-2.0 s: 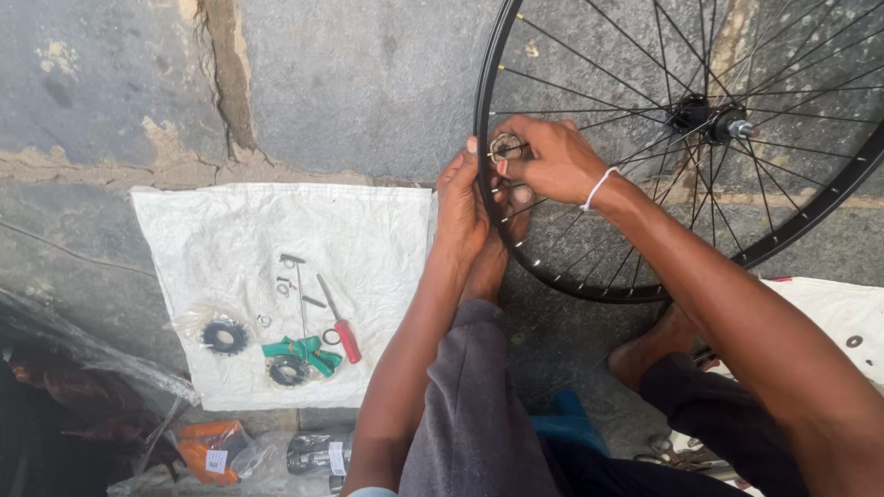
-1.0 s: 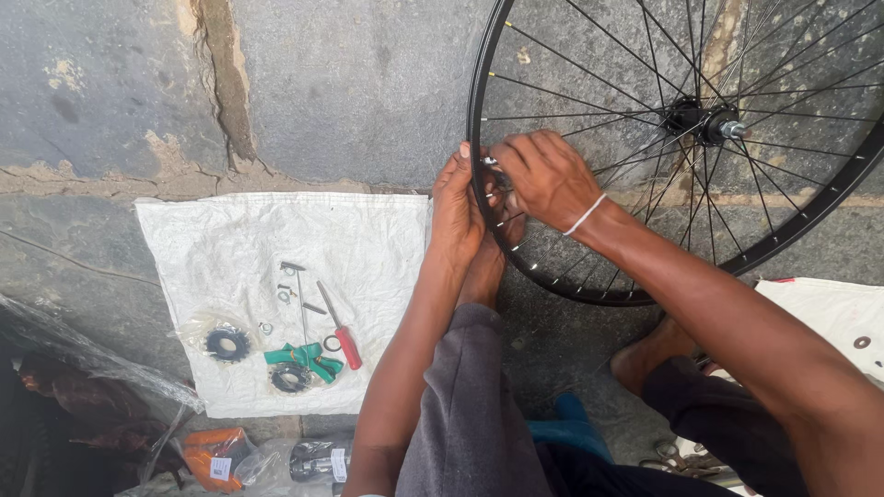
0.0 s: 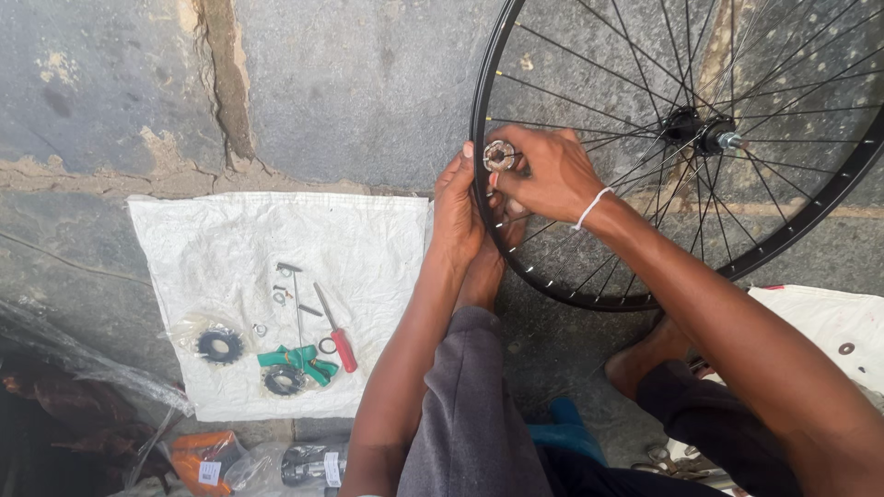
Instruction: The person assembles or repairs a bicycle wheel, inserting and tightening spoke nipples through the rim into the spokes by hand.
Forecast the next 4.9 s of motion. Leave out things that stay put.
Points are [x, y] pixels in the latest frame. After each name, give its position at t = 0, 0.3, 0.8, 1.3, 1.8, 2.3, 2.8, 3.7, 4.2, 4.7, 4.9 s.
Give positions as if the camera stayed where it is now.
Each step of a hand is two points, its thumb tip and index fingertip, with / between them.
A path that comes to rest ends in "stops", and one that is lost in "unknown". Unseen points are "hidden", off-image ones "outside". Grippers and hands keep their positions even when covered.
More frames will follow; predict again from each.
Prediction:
black spoked bicycle wheel: [696, 131] [697, 132] [700, 127] outside outside outside [701, 398] outside [771, 468] [748, 427] [760, 460]
round metal spoke wrench: [499, 156] [493, 162] [529, 145] [835, 194] [765, 377] outside outside outside [580, 493] outside outside
left hand: [466, 146]/[489, 150] [466, 147]/[488, 154] [472, 134]/[489, 112] [833, 236]/[814, 159] outside outside outside outside outside outside/[469, 488] outside
right hand: [500, 186]/[498, 155] [508, 156]/[504, 153] [527, 166]/[534, 151] [802, 222]/[842, 198] [767, 394]/[752, 369] outside outside outside [561, 495]/outside [511, 494]/outside outside

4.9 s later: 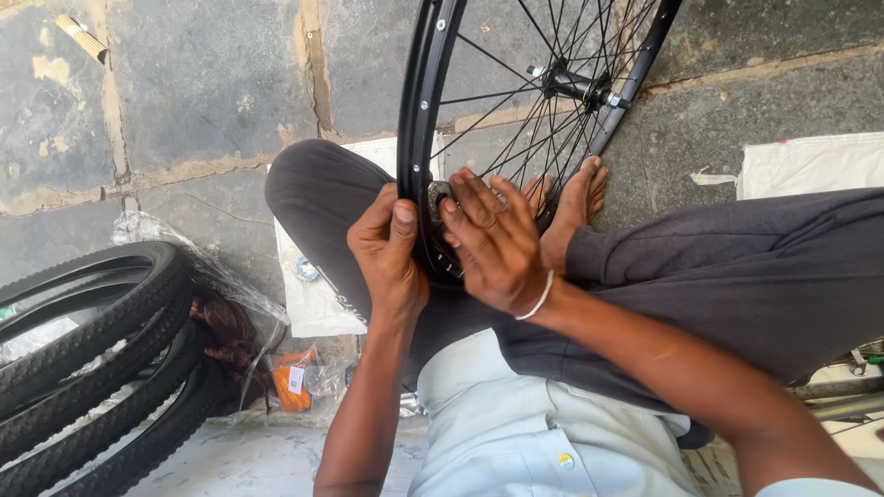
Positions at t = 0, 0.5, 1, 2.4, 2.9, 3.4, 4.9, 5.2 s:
round metal spoke wrench: [439, 200] [441, 197] [466, 172] [412, 151] [460, 133] [432, 169] [435, 223] [439, 235]
left hand: [407, 205]/[429, 203] [410, 201]/[415, 194] [390, 162]/[415, 195] [384, 165]/[406, 152] [368, 95]/[401, 119] [391, 174]/[409, 183] [381, 196]/[406, 206] [421, 209]/[430, 223]
right hand: [446, 219]/[442, 189] [449, 198]/[447, 184] [453, 196]/[472, 168] [423, 172]/[429, 159] [455, 152]/[464, 129] [444, 207]/[413, 150] [445, 250]/[436, 215] [448, 255]/[436, 221]

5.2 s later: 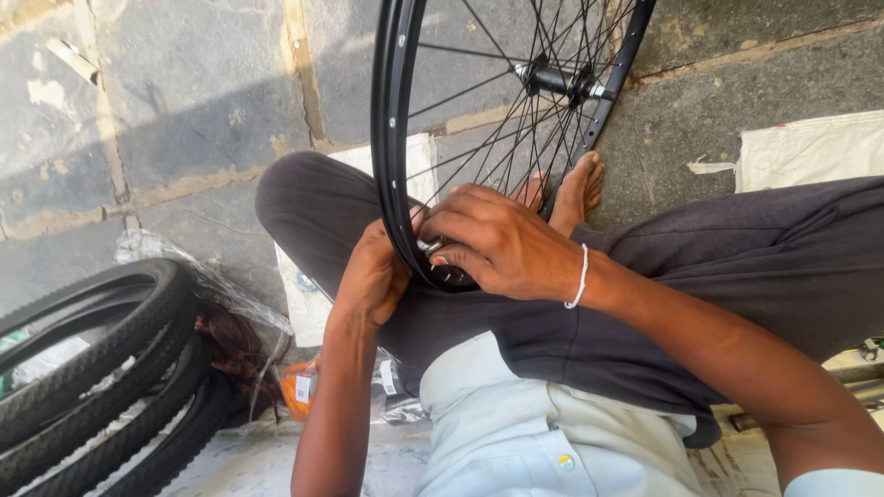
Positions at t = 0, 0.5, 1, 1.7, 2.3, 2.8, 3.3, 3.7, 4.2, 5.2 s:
round metal spoke wrench: [430, 244] [433, 202] [396, 211] [466, 180] [426, 197] [420, 171] [429, 174] [437, 153] [414, 175] [422, 175]
left hand: [412, 217]/[422, 230] [368, 223]/[381, 222] [372, 224]/[382, 221] [380, 163]/[394, 182] [387, 192]/[403, 186] [383, 176]/[389, 183] [331, 146]/[381, 158] [383, 183]/[394, 207] [384, 191]/[395, 188] [380, 188]/[396, 187]
right hand: [439, 263]/[426, 230] [433, 229]/[436, 189] [418, 227]/[408, 201] [459, 201]/[479, 165] [433, 184]/[426, 175] [436, 203]/[422, 166] [428, 188]/[430, 166] [434, 174]/[437, 134] [431, 201]/[410, 158] [440, 216]/[416, 159]

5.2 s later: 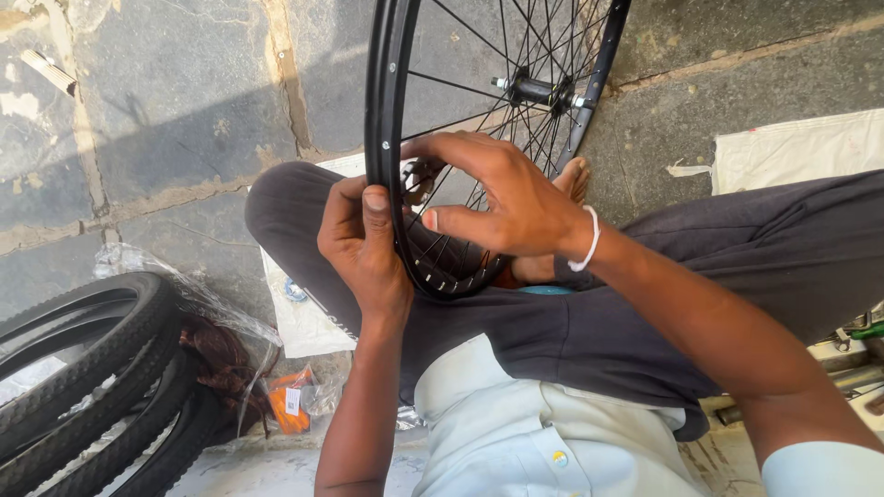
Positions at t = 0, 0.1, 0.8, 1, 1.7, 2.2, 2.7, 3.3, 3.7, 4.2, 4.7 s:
round metal spoke wrench: [416, 179] [414, 185] [413, 184] [424, 170] [409, 192] [414, 196] [478, 159] [407, 208] [396, 206] [399, 194] [440, 166]
left hand: [375, 193]/[389, 193] [376, 191]/[393, 190] [379, 187]/[396, 181] [366, 169]/[389, 166] [374, 199]/[386, 196] [376, 194]/[401, 205] [384, 150]/[400, 185] [366, 209]/[382, 204] [367, 202]/[386, 200] [356, 196]/[368, 214] [348, 170]/[380, 191]
right hand: [435, 220]/[410, 164] [428, 224]/[400, 176] [423, 189]/[416, 169] [437, 175]/[427, 155] [424, 230]/[389, 165] [429, 201]/[417, 178] [471, 184]/[491, 142] [419, 209]/[420, 200] [414, 211]/[408, 190] [408, 229]/[385, 185] [440, 184]/[444, 166]

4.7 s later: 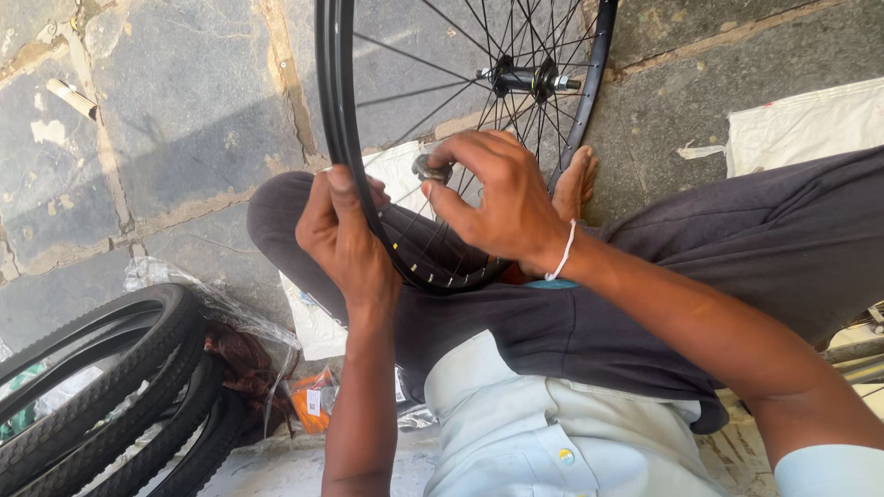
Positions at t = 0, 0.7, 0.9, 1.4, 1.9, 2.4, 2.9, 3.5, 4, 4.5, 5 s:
round metal spoke wrench: [431, 168] [392, 206] [395, 198] [422, 160] [389, 182] [424, 162] [400, 193] [396, 182] [414, 187] [397, 191] [412, 195]
left hand: [337, 180]/[373, 198] [358, 215]/[373, 203] [361, 214]/[385, 204] [353, 186]/[383, 204] [354, 190]/[372, 190] [335, 151]/[377, 181] [363, 203]/[375, 202] [351, 188]/[361, 181] [368, 204]/[382, 204] [359, 194]/[385, 202] [366, 159]/[387, 175]
right hand: [432, 186]/[434, 169] [398, 205]/[400, 182] [403, 225]/[404, 196] [430, 188]/[423, 154] [392, 205]/[387, 163] [425, 186]/[427, 157] [411, 222]/[370, 182] [400, 215]/[398, 174] [428, 220]/[410, 167] [413, 195]/[402, 177] [414, 228]/[421, 193]

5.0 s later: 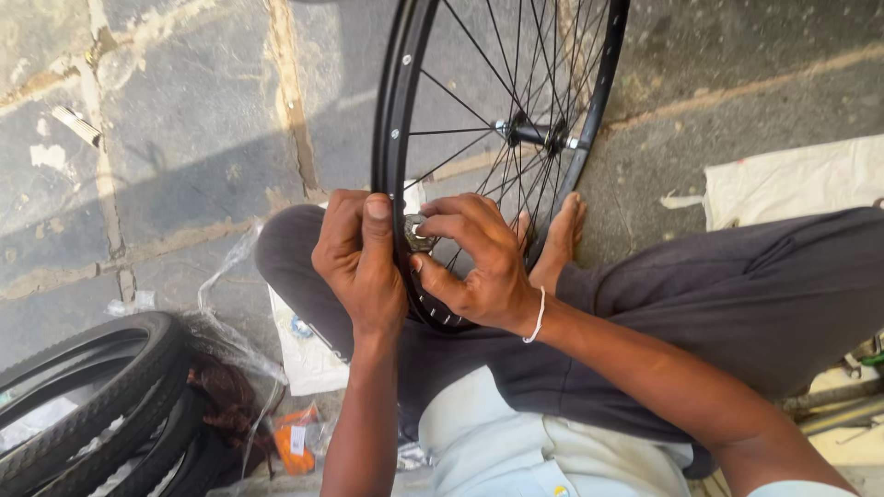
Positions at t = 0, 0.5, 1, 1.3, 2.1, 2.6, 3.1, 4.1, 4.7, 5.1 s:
left hand: [379, 197]/[396, 212] [385, 244]/[395, 248] [389, 246]/[394, 236] [340, 233]/[390, 223] [390, 233]/[405, 233] [381, 216]/[408, 217] [390, 244]/[383, 225] [366, 248]/[376, 244] [379, 240]/[389, 234] [370, 237]/[390, 229]
right hand: [418, 263]/[427, 230] [437, 247]/[418, 212] [421, 237]/[417, 222] [414, 260]/[422, 234] [433, 249]/[420, 209] [423, 242]/[417, 215] [428, 219]/[412, 210] [428, 270]/[402, 213] [406, 244]/[403, 220] [415, 246]/[405, 221]

